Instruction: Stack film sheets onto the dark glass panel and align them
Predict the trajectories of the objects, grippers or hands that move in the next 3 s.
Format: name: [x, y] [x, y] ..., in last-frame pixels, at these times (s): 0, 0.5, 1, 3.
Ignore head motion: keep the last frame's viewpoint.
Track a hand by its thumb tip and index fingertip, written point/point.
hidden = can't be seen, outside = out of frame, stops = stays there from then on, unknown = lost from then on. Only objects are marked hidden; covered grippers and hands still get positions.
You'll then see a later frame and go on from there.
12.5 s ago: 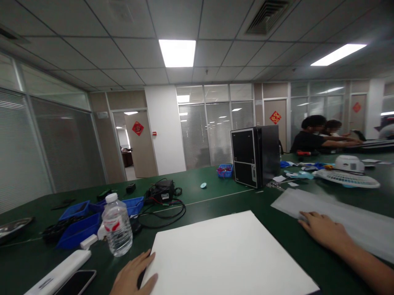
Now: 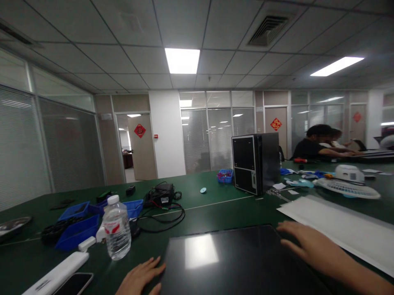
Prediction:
clear film sheet: [225, 266] [218, 270] [222, 268] [222, 259]
right hand: [290, 246]/[281, 231] [304, 226]/[305, 227] [278, 238]/[286, 244] [274, 228]/[270, 226]

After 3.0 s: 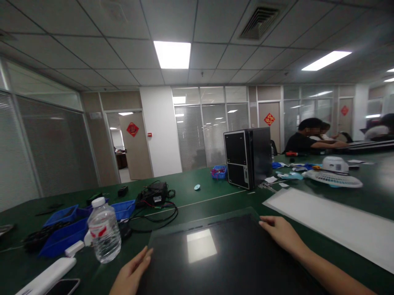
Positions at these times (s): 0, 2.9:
grey translucent film sheet: [329, 219] [241, 245]
left hand: [151, 254]/[151, 251] [138, 279]/[139, 262]
right hand: [261, 222]/[258, 220] [252, 238]/[257, 242]

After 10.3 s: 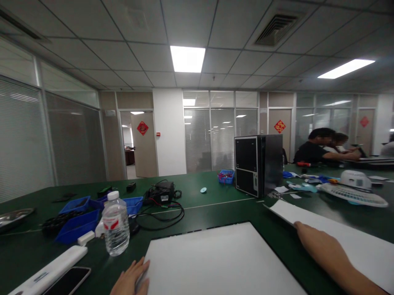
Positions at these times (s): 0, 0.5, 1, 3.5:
white opaque sheet: [348, 242] [274, 258] [252, 262] [221, 259]
right hand: [301, 233]/[295, 230] [253, 279]/[251, 274] [268, 243]/[266, 244] [271, 243]/[271, 240]

